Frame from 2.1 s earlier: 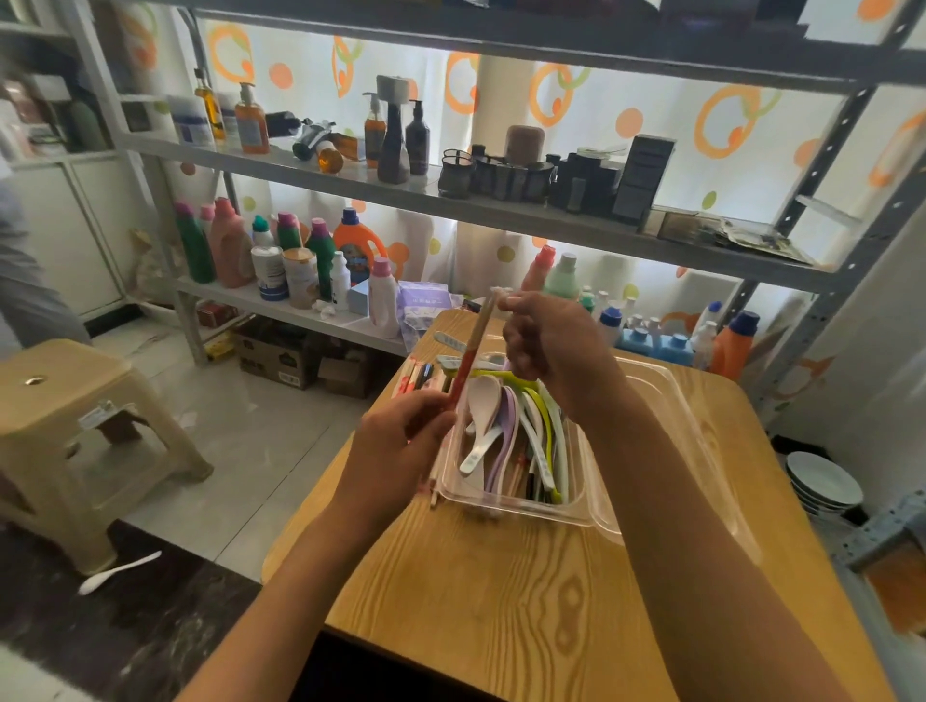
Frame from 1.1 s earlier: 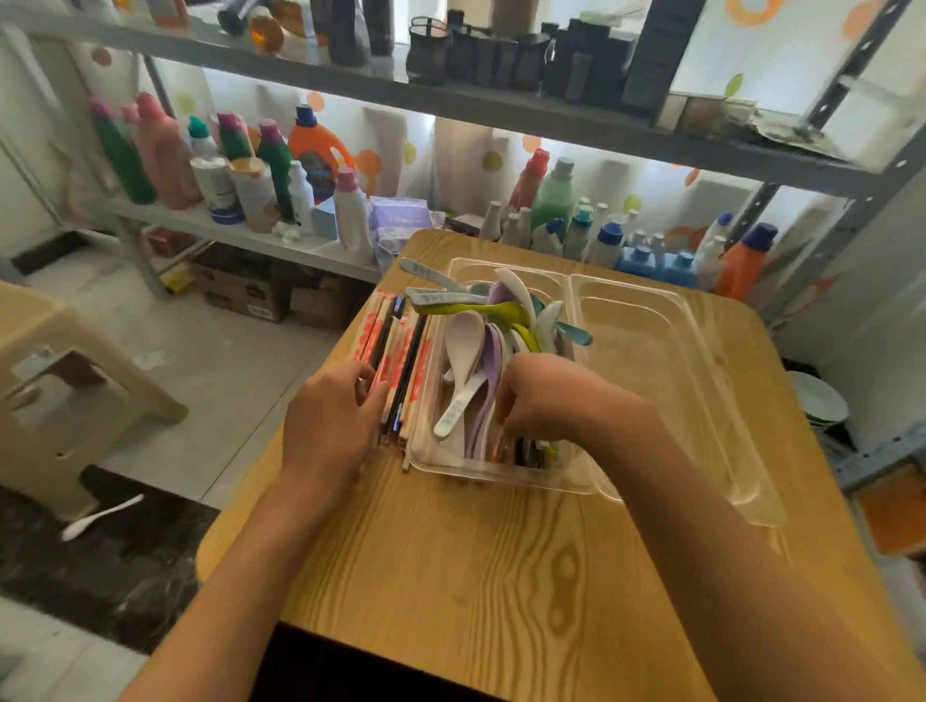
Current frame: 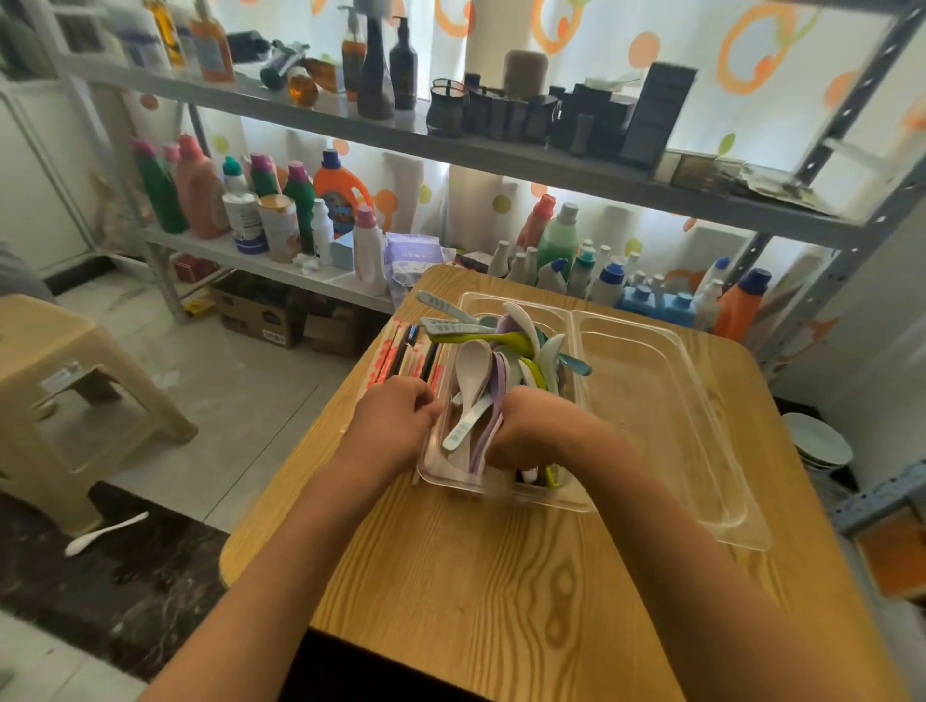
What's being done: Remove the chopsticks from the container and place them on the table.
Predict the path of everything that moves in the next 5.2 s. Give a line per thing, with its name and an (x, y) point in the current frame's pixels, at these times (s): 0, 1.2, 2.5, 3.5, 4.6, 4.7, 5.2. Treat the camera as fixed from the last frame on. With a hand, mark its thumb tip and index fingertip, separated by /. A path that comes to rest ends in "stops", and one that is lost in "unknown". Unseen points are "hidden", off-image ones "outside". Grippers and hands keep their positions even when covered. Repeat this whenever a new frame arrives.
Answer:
chopsticks in red-printed wrapper: hidden (509, 281) (366, 421) hidden hidden hidden (381, 440)
pale blue plastic fork: hidden hidden (545, 355) (545, 355) (545, 355) (545, 355) (572, 352)
pale pink soup spoon: (470, 384) (470, 384) (470, 384) (470, 384) (500, 394) stops
left hand: (440, 401)/(440, 398) (478, 352)/(485, 322) (369, 372)/(372, 383) (442, 409)/(440, 390) (443, 406)/(448, 397) (443, 394)/(440, 380) (553, 322)/(555, 318)
right hand: (487, 459)/(490, 443) (562, 193)/(563, 220) (570, 315)/(552, 341) (518, 411)/(524, 429) (507, 417)/(482, 424) (511, 405)/(489, 417) (613, 343)/(584, 354)

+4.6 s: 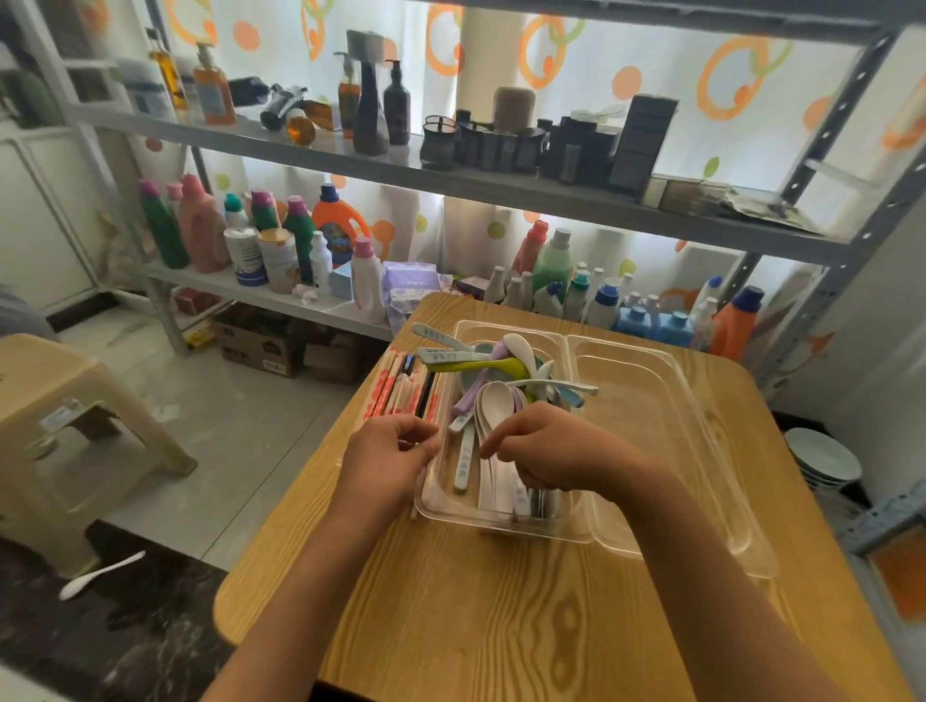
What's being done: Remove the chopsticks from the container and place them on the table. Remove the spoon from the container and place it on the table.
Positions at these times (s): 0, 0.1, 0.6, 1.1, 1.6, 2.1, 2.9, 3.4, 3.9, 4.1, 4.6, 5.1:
pale blue plastic fork: (550, 384) (550, 384) (566, 381) (592, 385) (645, 385) (738, 409) (750, 427) (719, 450) stops
pale blue plastic spoon: hidden hidden hidden hidden hidden (584, 403) (584, 403) (584, 403) (584, 403) (584, 403) (564, 414) (567, 409)
left hand: (439, 437)/(444, 427) (439, 425)/(436, 411) (545, 351)/(547, 347) (579, 392)/(597, 366) (598, 415)/(627, 379) (719, 515)/(755, 501) (625, 457)/(631, 443) (620, 467)/(627, 458) (597, 422)/(598, 421) (533, 389)/(536, 394) (567, 371)/(549, 375) (537, 332)/(531, 347)
right hand: (503, 446)/(479, 455) (507, 435)/(485, 448) (604, 371)/(576, 383) (698, 390)/(669, 394) (674, 399)/(645, 408) (692, 411)/(684, 426) (740, 432)/(728, 440) (709, 447)/(697, 455) (743, 420)/(739, 435) (712, 370)/(698, 381) (613, 382)/(596, 383) (558, 384)/(556, 375)

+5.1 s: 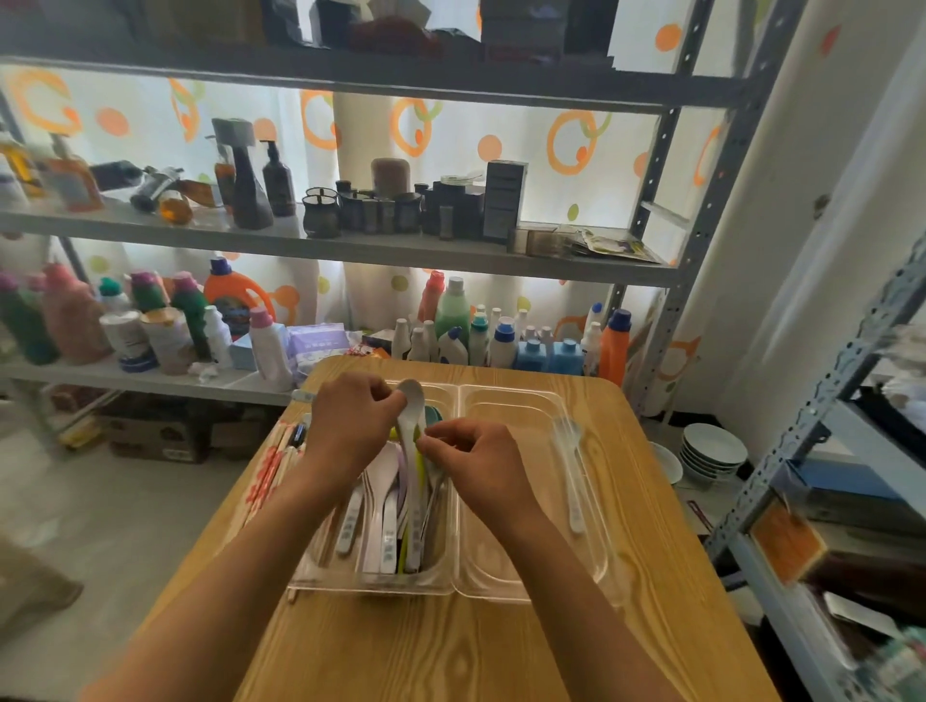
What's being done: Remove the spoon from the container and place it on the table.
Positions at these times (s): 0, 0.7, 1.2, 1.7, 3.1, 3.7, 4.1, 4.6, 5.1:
pale blue plastic spoon: (412, 463) (601, 441) (601, 475) (588, 464) (577, 465) stops
pale blue plastic spoon: hidden hidden hidden hidden (348, 409) (349, 365) (485, 407) (625, 448) (592, 460)
left hand: (401, 389)/(398, 404) (466, 399)/(471, 415) (432, 412)/(437, 427) (430, 416)/(434, 430) (347, 409)/(346, 400) (337, 368)/(335, 359) (462, 462)/(469, 436) (399, 451)/(405, 452) (393, 441)/(394, 439)
right hand: (420, 436)/(422, 427) (589, 412)/(588, 403) (589, 457)/(591, 455) (570, 451)/(569, 448) (464, 424)/(450, 420) (427, 408)/(416, 404) (508, 367)/(513, 362) (618, 422)/(625, 419) (582, 446)/(590, 442)

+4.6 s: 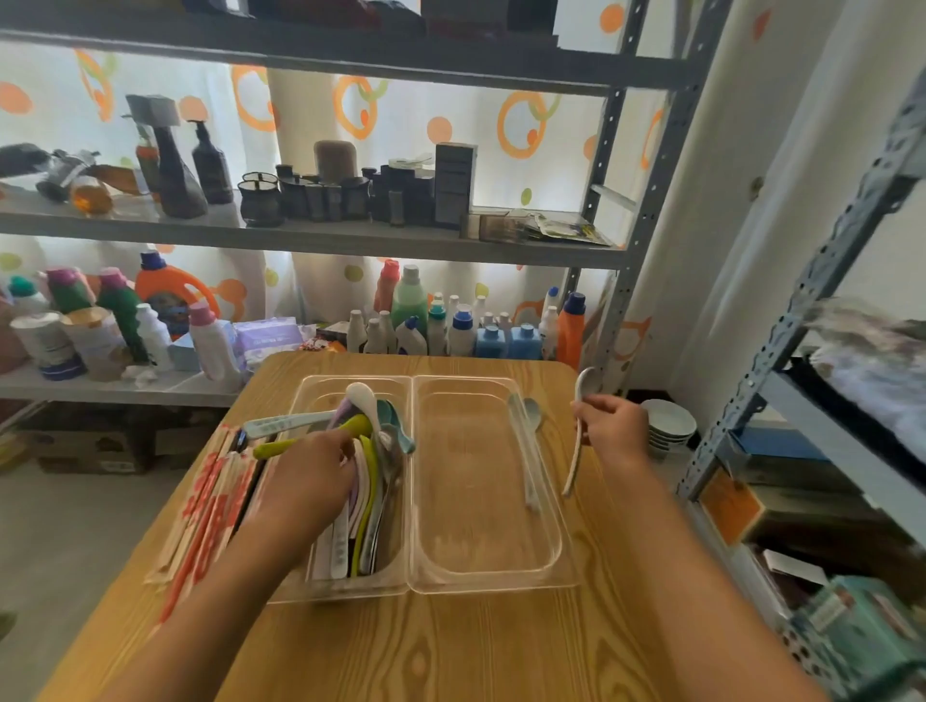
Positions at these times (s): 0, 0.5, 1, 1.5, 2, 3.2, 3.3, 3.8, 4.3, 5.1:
pale blue plastic spoon: (579, 430) (548, 443) (543, 447) stops
pale blue plastic spoon: (289, 421) (289, 421) (298, 416) (304, 412) (292, 416) (567, 410) (579, 430) (551, 451) stops
left hand: (349, 448)/(356, 449) (342, 439)/(344, 436) (330, 424)/(337, 415) (272, 413)/(271, 415) (285, 428)/(288, 424) (403, 430)/(419, 412) (395, 425)/(412, 409) (360, 412)/(377, 400) (340, 407)/(357, 397) (409, 407)/(399, 429)
right hand: (572, 405)/(579, 400) (538, 431)/(546, 425) (542, 424)/(542, 424) (509, 375)/(505, 374) (392, 382)/(389, 380) (566, 384)/(569, 377) (570, 413)/(575, 406) (550, 440)/(548, 441) (559, 439)/(554, 434) (462, 382)/(454, 376)

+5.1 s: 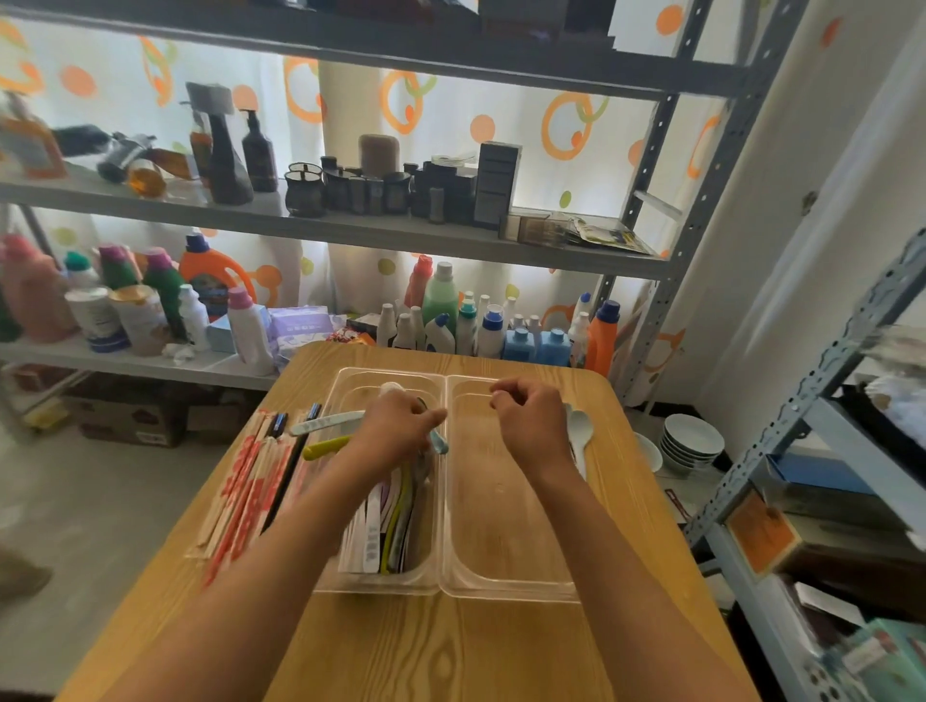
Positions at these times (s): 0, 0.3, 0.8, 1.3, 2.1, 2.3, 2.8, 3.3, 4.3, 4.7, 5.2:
pale blue plastic spoon: (333, 420) (333, 420) (346, 418) (426, 404) (611, 448) (612, 466) (592, 466) stops
pale blue plastic spoon: (337, 511) (337, 511) (337, 511) (337, 511) (346, 495) (348, 491) (354, 480) (357, 477) (402, 436) (475, 425) (620, 462)
left hand: (445, 408)/(434, 429) (437, 407)/(427, 425) (332, 413)/(321, 407) (402, 424)/(399, 424) (405, 504)/(399, 502) (396, 520)/(386, 504) (389, 509)/(384, 491) (371, 498)/(367, 483) (402, 445)/(395, 444) (468, 448)/(462, 439) (356, 444)/(372, 436)
right hand: (500, 387)/(492, 381) (500, 396)/(488, 393) (480, 406)/(469, 402) (453, 366)/(454, 365) (609, 418)/(613, 420) (607, 440)/(613, 443) (582, 441)/(587, 441) (585, 443)/(585, 443) (417, 383)/(422, 387) (469, 388)/(474, 381) (605, 422)/(606, 426)

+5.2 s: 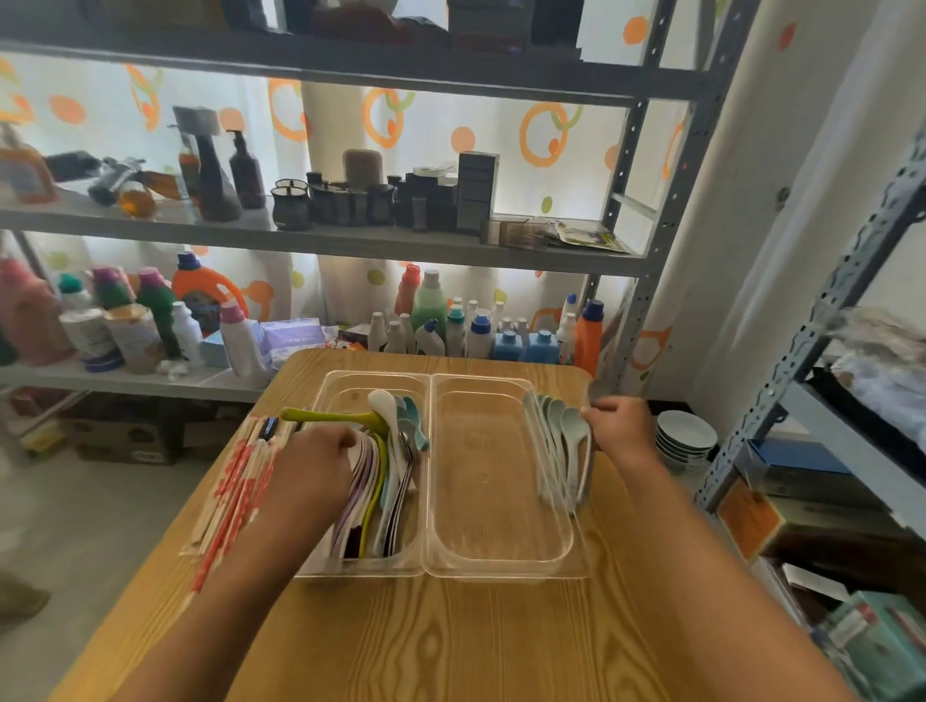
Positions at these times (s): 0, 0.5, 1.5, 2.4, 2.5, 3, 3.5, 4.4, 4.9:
pale blue plastic spoon: (590, 441) (585, 458) stops
pale blue plastic spoon: hidden (393, 468) (393, 468) (393, 468) (386, 470) (369, 428) (439, 386) (621, 466) (598, 457)
pale pink soup spoon: hidden (343, 465) (362, 491) (362, 495) hidden hidden hidden hidden hidden
left hand: (341, 438)/(357, 430) (323, 478)/(328, 470) (354, 459)/(355, 464) (385, 504)/(378, 496) (391, 478)/(379, 485) (365, 430)/(365, 447) (423, 421)/(424, 434) (446, 408)/(454, 412) (442, 415)/(451, 418)
right hand: (583, 410)/(585, 414) (579, 439)/(583, 454) (590, 432)/(583, 438) (583, 419)/(572, 429) (582, 416)/(571, 423) (555, 397)/(545, 405) (465, 368)/(469, 363) (615, 446)/(613, 464) (588, 443)/(587, 458)

